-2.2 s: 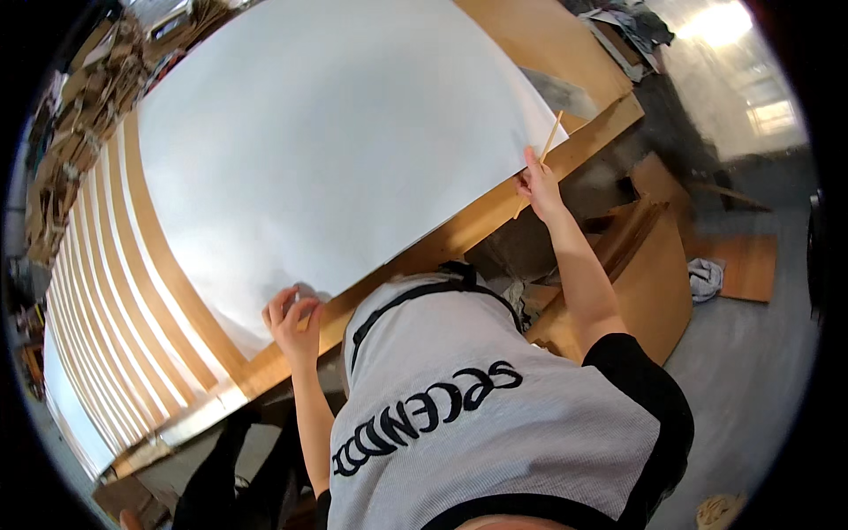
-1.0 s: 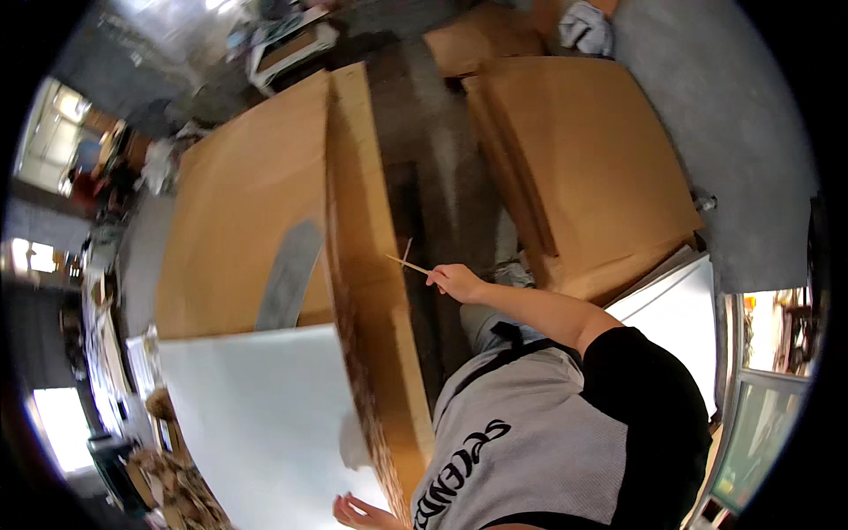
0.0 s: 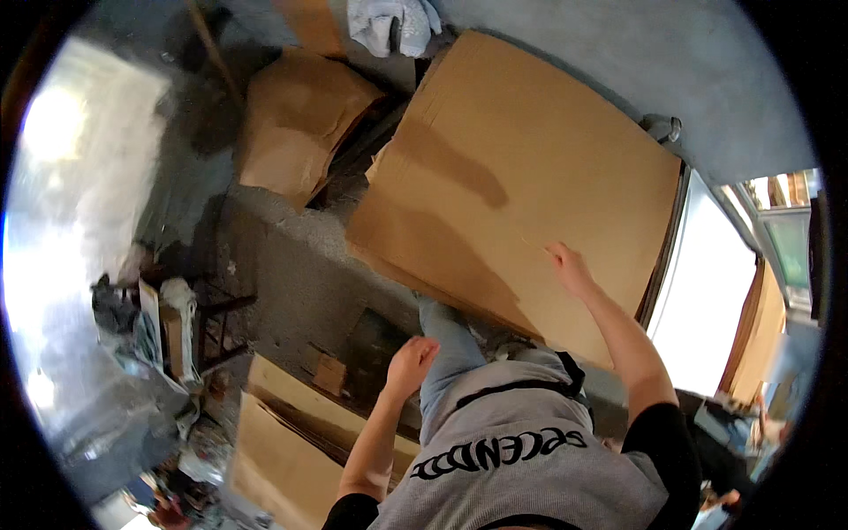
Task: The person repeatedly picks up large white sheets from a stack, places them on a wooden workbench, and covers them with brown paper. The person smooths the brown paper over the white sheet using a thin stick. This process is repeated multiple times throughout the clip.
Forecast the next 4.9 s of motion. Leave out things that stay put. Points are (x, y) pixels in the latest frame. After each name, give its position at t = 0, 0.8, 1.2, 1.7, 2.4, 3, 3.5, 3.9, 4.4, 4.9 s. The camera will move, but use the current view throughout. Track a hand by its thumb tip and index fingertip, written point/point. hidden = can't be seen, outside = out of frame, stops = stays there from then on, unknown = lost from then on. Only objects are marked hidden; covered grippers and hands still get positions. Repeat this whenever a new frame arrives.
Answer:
thin wooden stick: (546, 250) (466, 149) (467, 143) (468, 154) (491, 177) (567, 288) (606, 332) (606, 380) (631, 386) (630, 394)
bunch of brown paper sheets: (530, 185) (534, 170) (537, 175) (531, 180) (534, 178) (513, 223) (524, 239) (529, 240) (548, 228) (557, 217)
large white sheet: (702, 285) (702, 285) (702, 285) (702, 285) (702, 285) (702, 285) (702, 285) (702, 285) (702, 285) (703, 306)
left hand: (434, 350)/(433, 348) (380, 236)/(384, 233) (374, 232)/(379, 232) (378, 211)/(383, 215) (408, 184)/(408, 182) (400, 276)/(411, 268) (455, 285)/(454, 297) (426, 285)/(427, 292) (418, 280)/(415, 284) (429, 285)/(427, 291)
right hand: (553, 254)/(548, 249) (475, 155)/(461, 147) (471, 148)/(460, 144) (475, 159)/(464, 152) (490, 176)/(483, 168) (567, 293)/(568, 290) (607, 338)/(607, 337) (606, 377)/(606, 376) (634, 374)/(636, 377) (634, 377)/(637, 377)

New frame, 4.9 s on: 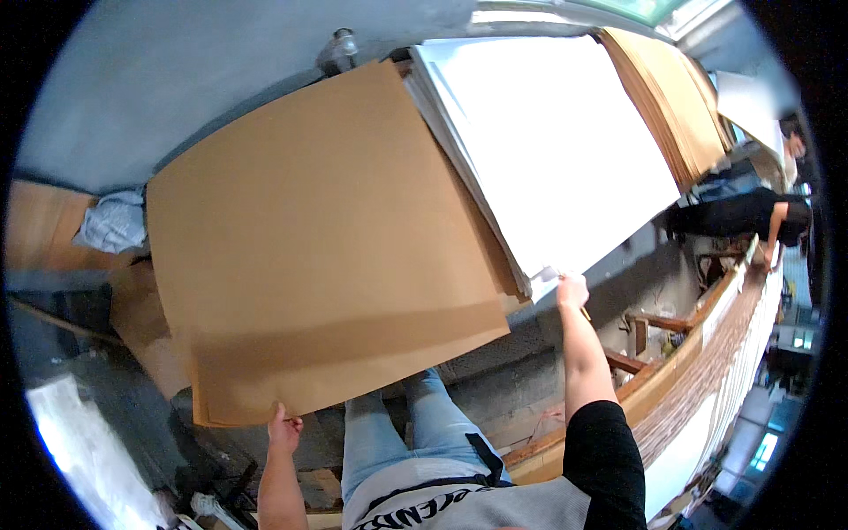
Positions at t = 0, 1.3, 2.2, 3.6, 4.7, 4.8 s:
thin wooden stick: (572, 294) (258, 409) (465, 360) (519, 333) (472, 361) (472, 361)
bunch of brown paper sheets: (325, 245) (229, 346) (260, 419) (230, 368) (183, 331) (183, 331)
large white sheet: (550, 146) (252, 306) (316, 279) (310, 305) (322, 283) (325, 282)
left hand: (279, 404)/(287, 405) (310, 393)/(314, 386) (298, 399)/(309, 401) (272, 410)/(280, 413) (265, 408)/(274, 410) (264, 408)/(273, 410)
right hand: (559, 277)/(563, 273) (257, 411)/(252, 400) (456, 337)/(457, 342) (511, 316)/(509, 322) (459, 352)/(458, 361) (458, 352)/(457, 361)

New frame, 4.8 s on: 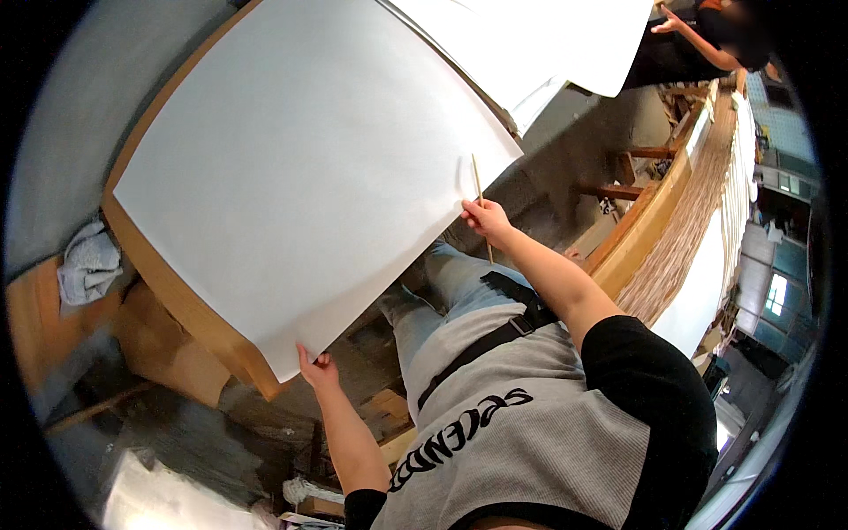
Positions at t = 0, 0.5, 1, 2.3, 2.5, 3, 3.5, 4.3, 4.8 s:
thin wooden stick: (482, 208) (472, 198) (610, 229) outside outside (586, 367) stops
bunch of brown paper sheets: (186, 305) (179, 274) (702, 496) (743, 394) (783, 253) (738, 282) (740, 276) (736, 259) (737, 257)
large white sheet: (311, 172) (341, 148) hidden (733, 386) (731, 384) (726, 330) (731, 323) (733, 293) (735, 294)
left hand: (296, 347)/(305, 345) (276, 354)/(282, 352) (24, 233)/(32, 190) unknown
right hand: (465, 203)/(468, 213) (456, 194)/(460, 211) (602, 225)/(580, 233) outside (655, 519)/(650, 518) (596, 376)/(585, 373) stops

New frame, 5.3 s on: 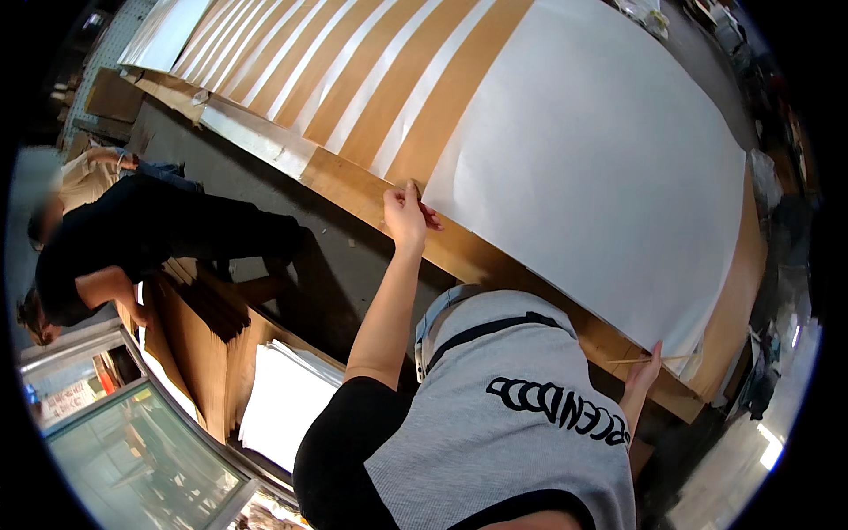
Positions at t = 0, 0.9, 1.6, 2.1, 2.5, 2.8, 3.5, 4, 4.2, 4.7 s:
thin wooden stick: (649, 359) (659, 359) (647, 364) (649, 367) (689, 369) (677, 357) (647, 362) (627, 364) (610, 368) (614, 378)
bunch of brown paper sheets: (450, 90) (528, 76) (548, 71) (546, 69) (546, 69) (546, 69) (546, 69) (546, 69) (546, 69) hidden
large white sheet: (596, 172) (667, 231) (677, 242) (707, 291) (733, 269) stops
gray metal plate: (698, 359) (698, 359) (698, 359) (698, 359) (698, 359) (689, 355) (635, 420) (608, 342) (608, 338) (605, 327)
left hand: (408, 183)/(406, 194) (487, 242)/(493, 237) (483, 238)/(485, 231) (468, 229)/(469, 221) (606, 277)/(615, 261) (631, 269)/(644, 260) (636, 271)/(646, 260) (642, 275)/(655, 263) (648, 278)/(662, 266) (658, 273)/(662, 263)
right hand: (663, 342)/(658, 333) (661, 347)/(652, 340) (657, 352)/(647, 349) (655, 358)/(645, 355) (682, 363)/(689, 367) (668, 354)/(677, 356) (623, 451)/(622, 446) (621, 367)/(624, 367) (619, 358)/(619, 359) (625, 372)/(622, 369)

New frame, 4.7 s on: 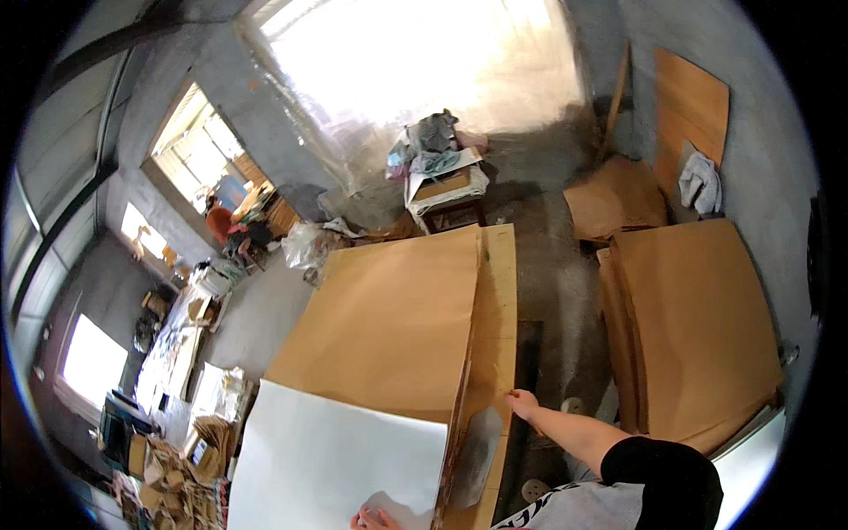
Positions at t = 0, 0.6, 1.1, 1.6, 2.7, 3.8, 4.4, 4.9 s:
thin wooden stick: (521, 401) (664, 338) (667, 395) hidden (680, 322) (691, 265) (694, 275) (688, 267)
left hand: (375, 502)/(365, 502) (433, 298)/(429, 293) (672, 116)/(674, 111) (627, 73)/(629, 75) (647, 276)/(644, 293) (578, 255)/(577, 260) (573, 250)/(571, 254) (589, 241)/(587, 244)
right hand: (508, 398)/(509, 397) (660, 347)/(661, 344) (663, 394)/(664, 392) (674, 358)/(668, 364) (677, 328)/(674, 336) (691, 268)/(689, 266) (693, 273)/(690, 276) (689, 270)/(686, 269)

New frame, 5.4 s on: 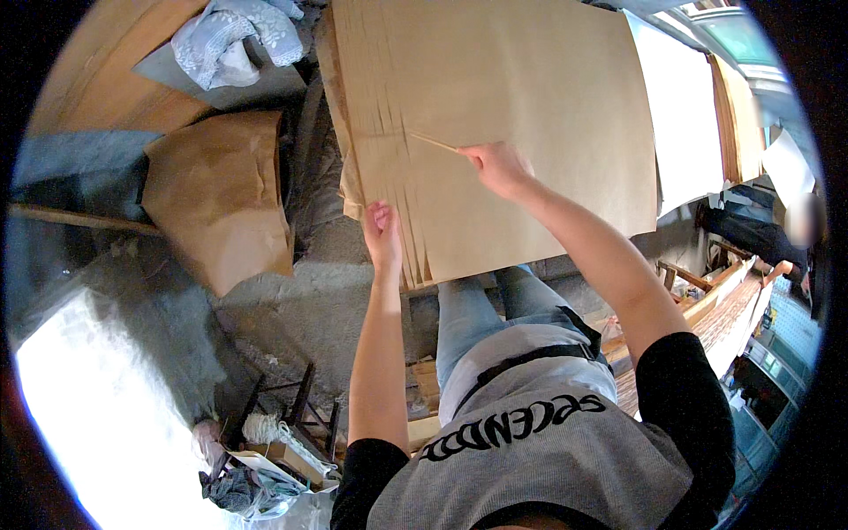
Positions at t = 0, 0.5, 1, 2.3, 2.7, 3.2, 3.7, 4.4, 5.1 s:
thin wooden stick: (464, 152) (609, 194) (632, 198) (663, 199) (675, 193) (693, 189) (574, 145) (465, 315) (628, 235)
bunch of brown paper sheets: (510, 119) (550, 158) (567, 160) (532, 136) (555, 131) (572, 136) (537, 156) (455, 199) (532, 275)
large white sheet: (680, 113) (680, 113) (680, 113) (680, 113) (680, 113) (753, 162) (659, 173) (546, 149) (612, 164)
left hand: (391, 210)/(383, 205) (419, 245)/(417, 233) (506, 247)/(506, 248) (473, 263)/(470, 268) (485, 260)/(485, 263) (496, 258)/(497, 261) (514, 254)/(516, 258) (514, 260)/(519, 261) (506, 265)/(511, 271)
right hand: (480, 158)/(463, 151) (616, 207)/(610, 195) (640, 208)/(634, 199) (658, 200)/(658, 202) (667, 195)/(669, 199) (697, 179)/(692, 181) (580, 169)/(575, 164) (486, 305)/(483, 294) (623, 225)/(617, 230)

